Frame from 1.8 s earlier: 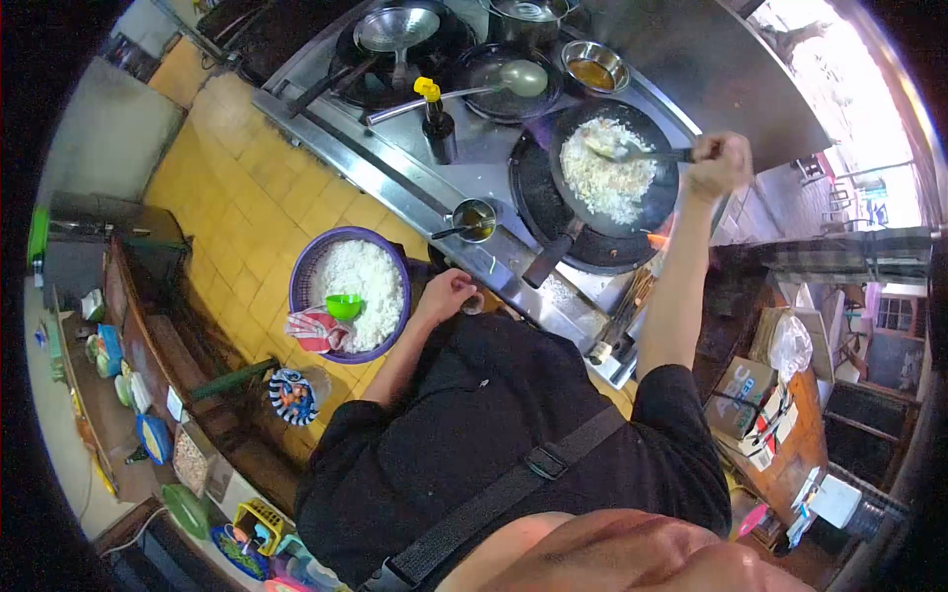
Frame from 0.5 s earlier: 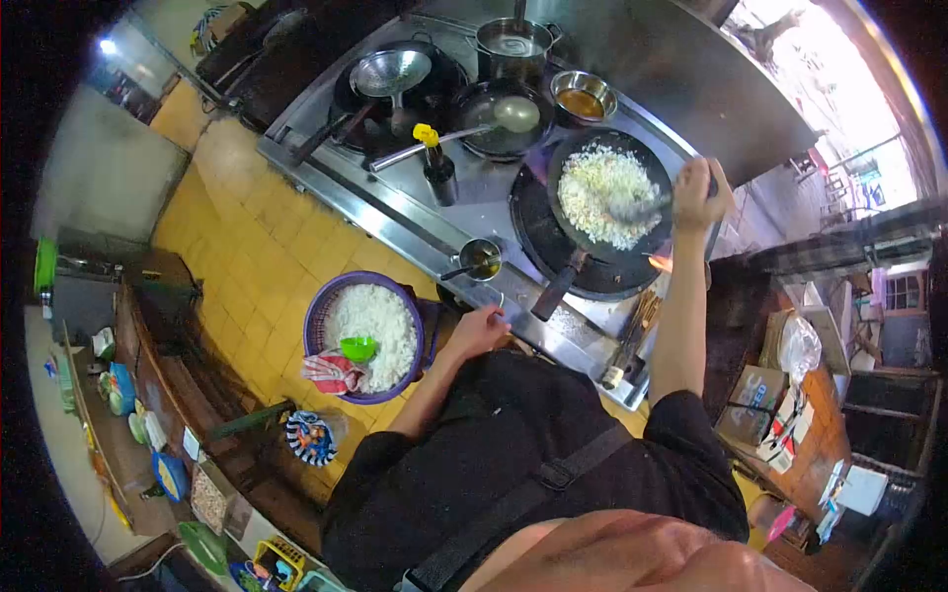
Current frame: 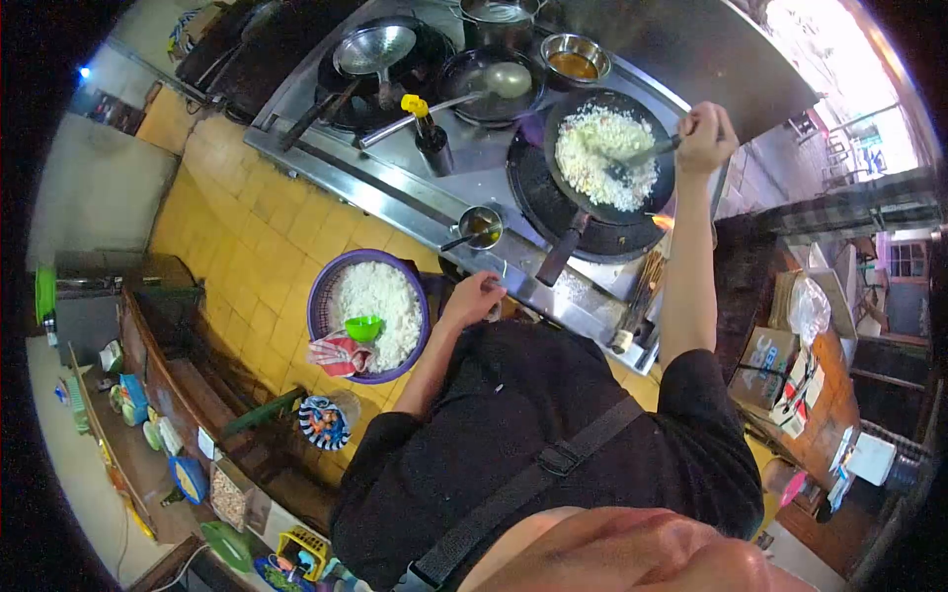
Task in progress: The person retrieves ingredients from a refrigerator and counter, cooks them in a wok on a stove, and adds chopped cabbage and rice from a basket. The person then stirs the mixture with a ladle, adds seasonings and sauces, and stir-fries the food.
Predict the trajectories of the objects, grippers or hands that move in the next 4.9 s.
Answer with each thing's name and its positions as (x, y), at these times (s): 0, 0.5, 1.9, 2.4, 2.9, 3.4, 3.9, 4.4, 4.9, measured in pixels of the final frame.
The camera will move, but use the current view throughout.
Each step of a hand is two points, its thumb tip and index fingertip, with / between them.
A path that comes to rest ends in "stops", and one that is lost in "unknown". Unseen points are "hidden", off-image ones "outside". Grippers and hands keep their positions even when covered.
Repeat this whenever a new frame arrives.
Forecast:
black wok with handle: (607, 157) (607, 157) (627, 164) (659, 196) (680, 203) (631, 166) (622, 199) (646, 209) (643, 177)
long steel ladle with dark grip: (649, 152) (643, 165) (621, 207) (634, 250) (657, 227) (639, 206) (625, 242) (643, 244) (631, 223)
left hand: (503, 287)/(494, 276) (516, 292)/(510, 280) (578, 252)/(573, 260) (591, 266)/(587, 273) (591, 297)/(587, 301) (578, 253)/(572, 253) (600, 254)/(594, 260) (592, 280)/(588, 286) (580, 253)/(576, 252)
right hand: (706, 107)/(693, 118) (716, 130)/(702, 140) (613, 248)/(608, 244) (667, 331)/(668, 304) (681, 324)/(690, 293) (639, 253)/(639, 266) (657, 324)/(664, 298) (665, 325)/(673, 297) (632, 267)/(635, 273)

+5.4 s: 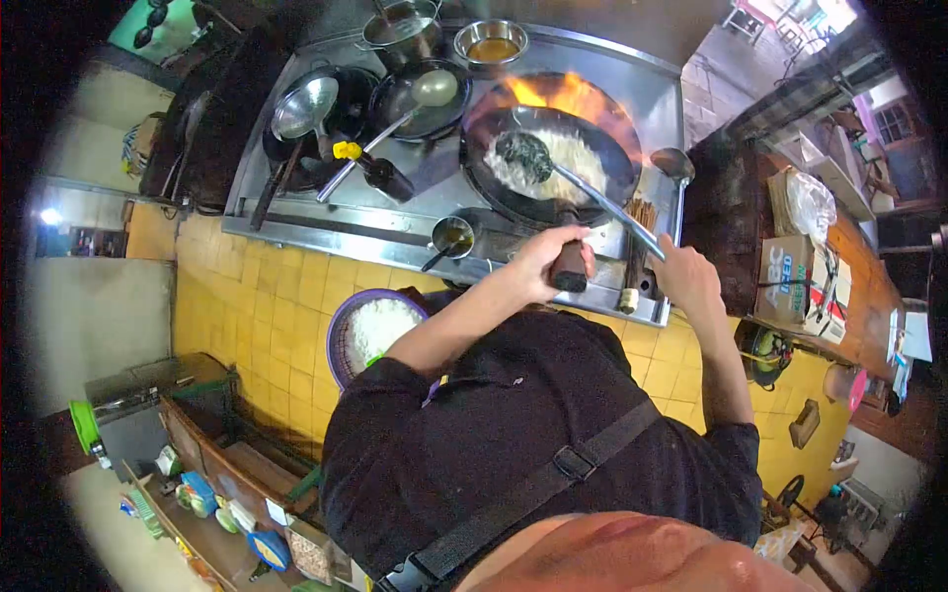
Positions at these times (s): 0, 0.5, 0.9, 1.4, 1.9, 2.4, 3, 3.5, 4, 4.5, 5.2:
black wok with handle: (551, 151) (555, 150) (557, 148) (553, 129) (545, 160) (557, 163) (554, 129) (547, 158) (556, 161) (554, 132) (550, 155)
long steel ladle with dark grip: (595, 195) (592, 202) (630, 172) (605, 181) (588, 209) (618, 190) (599, 151) (588, 207) (602, 202) (585, 184) (592, 209)
left hand: (578, 218)/(576, 227) (567, 239)/(565, 251) (553, 246)/(550, 250) (553, 224)/(547, 228) (556, 240)/(555, 250) (566, 276)/(565, 284) (550, 222)/(542, 222) (566, 219)/(564, 233) (556, 249)/(554, 252) (547, 228)/(542, 229) (556, 217)/(554, 227)
right hand: (656, 255)/(665, 240) (651, 274)/(646, 239) (666, 255)/(671, 229) (614, 216)/(622, 223) (646, 277)/(646, 252) (667, 260)/(665, 236) (607, 204)/(617, 207) (653, 276)/(651, 247) (644, 254)/(645, 242) (596, 221)/(603, 227) (657, 274)/(653, 247)

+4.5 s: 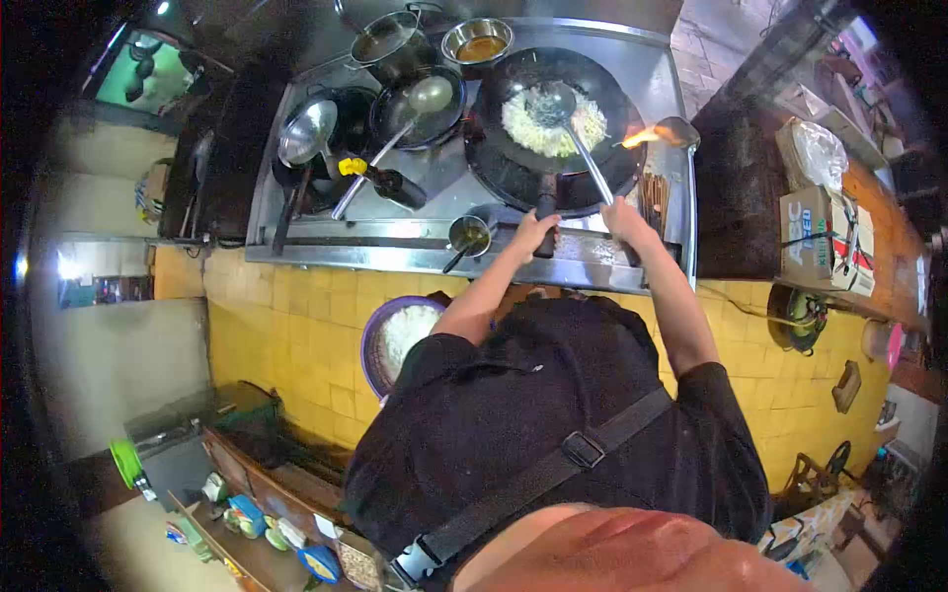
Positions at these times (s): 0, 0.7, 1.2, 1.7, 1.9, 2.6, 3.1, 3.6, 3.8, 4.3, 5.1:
black wok with handle: (551, 118) (552, 139) (553, 140) (550, 116) (550, 114) (556, 139) (557, 142) (553, 114) (552, 120) (556, 141) (558, 143)
long steel ladle with dark grip: (590, 164) (595, 186) (607, 169) (603, 156) (616, 146) (610, 180) (629, 164) (601, 149) (591, 187) (600, 204) (605, 183)
left hand: (559, 214)/(555, 216) (563, 200)/(562, 210) (578, 229)/(579, 239) (562, 211)/(556, 213) (562, 211)/(558, 214) (590, 255)/(588, 263) (582, 264)/(580, 270) (562, 214)/(557, 215) (568, 210)/(565, 216) (576, 250)/(580, 264) (591, 252)/(590, 266)
right hand: (606, 199)/(615, 205) (671, 242)/(663, 216) (668, 232)/(660, 200) (619, 190)/(629, 194) (623, 191)/(634, 195) (673, 243)/(666, 217) (689, 234)/(687, 206) (612, 190)/(623, 196) (622, 228)/(633, 229) (649, 265)/(647, 248) (649, 239)/(649, 225)

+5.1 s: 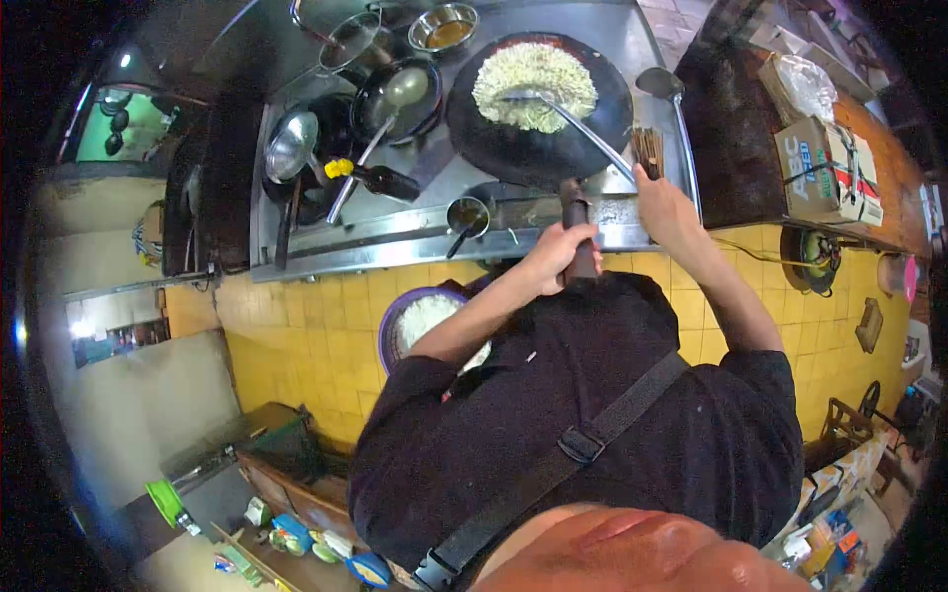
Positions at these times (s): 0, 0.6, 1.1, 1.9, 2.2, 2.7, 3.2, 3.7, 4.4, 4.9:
black wok with handle: (539, 110) (540, 106) (531, 89) (531, 89) (531, 89) (531, 89) hidden hidden hidden hidden
long steel ladle with dark grip: (592, 139) (606, 107) (626, 94) (630, 188) (706, 324) (702, 512) (666, 574) (645, 590) (632, 591) outside
left hand: (589, 211)/(591, 224) (565, 185)/(562, 191) (553, 219)/(549, 222) (582, 265)/(581, 264) (685, 372)/(679, 383) (669, 513)/(662, 507) (646, 573)/(649, 568) (636, 581)/(641, 576) (630, 581)/(635, 573) (627, 584)/(633, 577)
right hand: (646, 189)/(645, 175) (661, 170)/(653, 134) (649, 158)/(650, 144) (652, 248)/(647, 231) (681, 404)/(703, 377) (655, 549)/(651, 545) outside outside outside outside

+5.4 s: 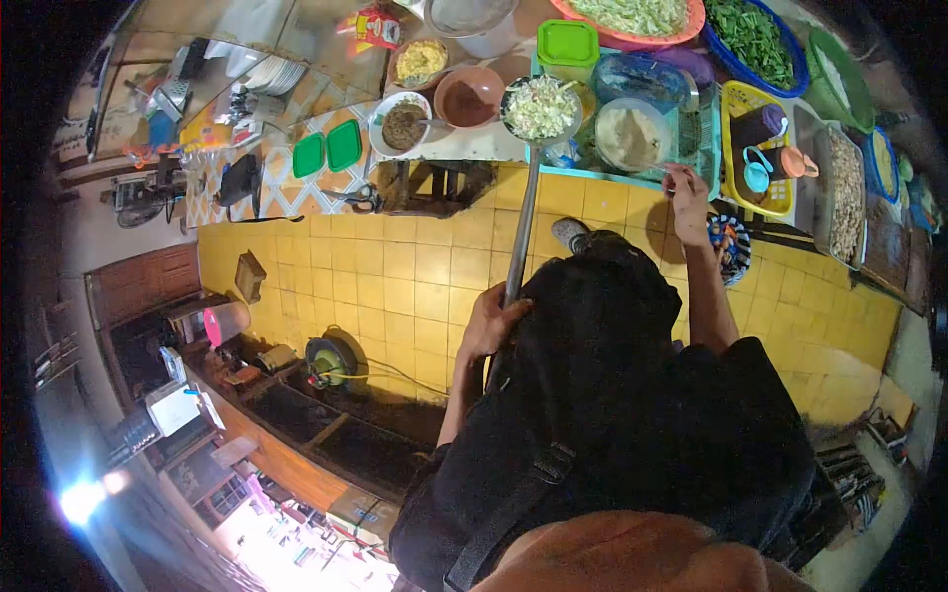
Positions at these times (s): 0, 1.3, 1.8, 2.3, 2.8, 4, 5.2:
long steel ladle with dark grip: (527, 210) (532, 208) (532, 209) (534, 206) (545, 208) (545, 206) (610, 198)
small metal seasoning spoon: (652, 166) (655, 161) (658, 162) (658, 144) (648, 145) (664, 131) hidden
sauce bottle with orange cap: (787, 163) (787, 163) (787, 163) (787, 163) (787, 163) (787, 163) (773, 149)
left hand: (527, 298)/(518, 298) (529, 295)/(521, 297) (531, 293)/(520, 298) (530, 295)/(521, 295) (534, 296)/(526, 297) (532, 294)/(524, 294) (556, 292)/(560, 277)
right hand: (676, 164)/(668, 165) (680, 160)/(669, 160) (683, 160)/(673, 159) (688, 142)/(679, 142) (655, 152)/(653, 149) (682, 137)/(677, 134) (763, 148)/(759, 103)

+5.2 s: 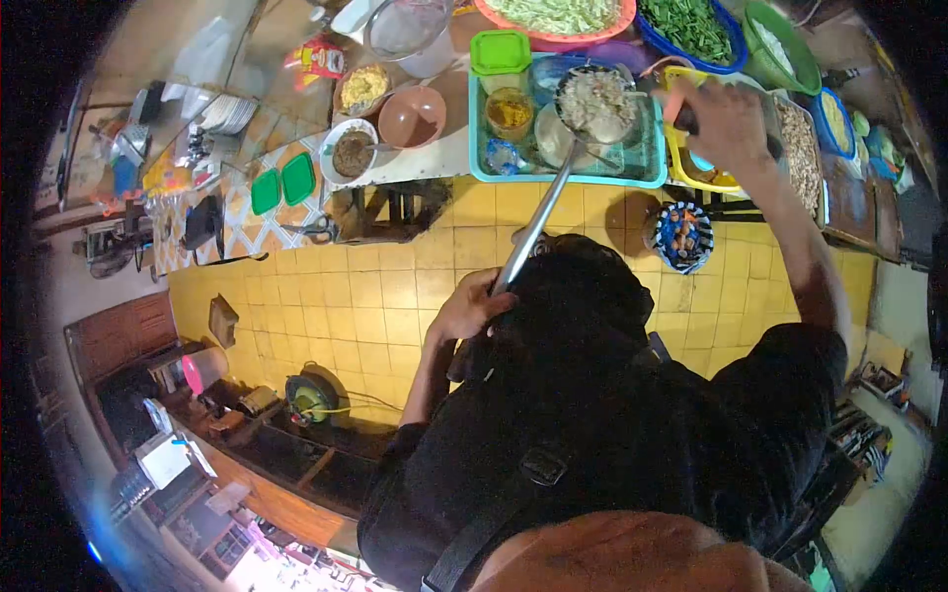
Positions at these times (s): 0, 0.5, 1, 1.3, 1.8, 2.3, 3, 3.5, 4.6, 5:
long steel ladle with dark grip: (552, 195) (562, 236) (600, 231) (637, 183) (661, 154) (661, 154) (650, 165) (662, 169) (552, 576) hidden
sauce bottle with orange cap: (708, 118) (682, 155) (710, 161) (750, 123) (733, 146) (741, 140) (741, 140) (741, 140) hidden hidden
sauce bottle with purple cap: (702, 103) (702, 103) (702, 103) (702, 103) (702, 103) (711, 95) (747, 57) (721, 73) hidden hidden
left hand: (511, 295)/(514, 280) (524, 331)/(528, 308) (561, 320)/(559, 309) (609, 276)/(604, 262) (673, 238)/(663, 242) (679, 245)/(669, 247) (640, 263)/(627, 257) (651, 263)/(643, 252) (549, 563)/(551, 556) (523, 574)/(520, 573)
right hand: (700, 122)/(690, 77) (695, 159)/(683, 130) (722, 168)/(714, 135) (736, 136)/(736, 106) (746, 137)/(745, 129) (701, 111)/(691, 83) (710, 55)/(696, 39) (711, 85)/(706, 45) (602, 290)/(585, 274) (708, 274)/(704, 257)

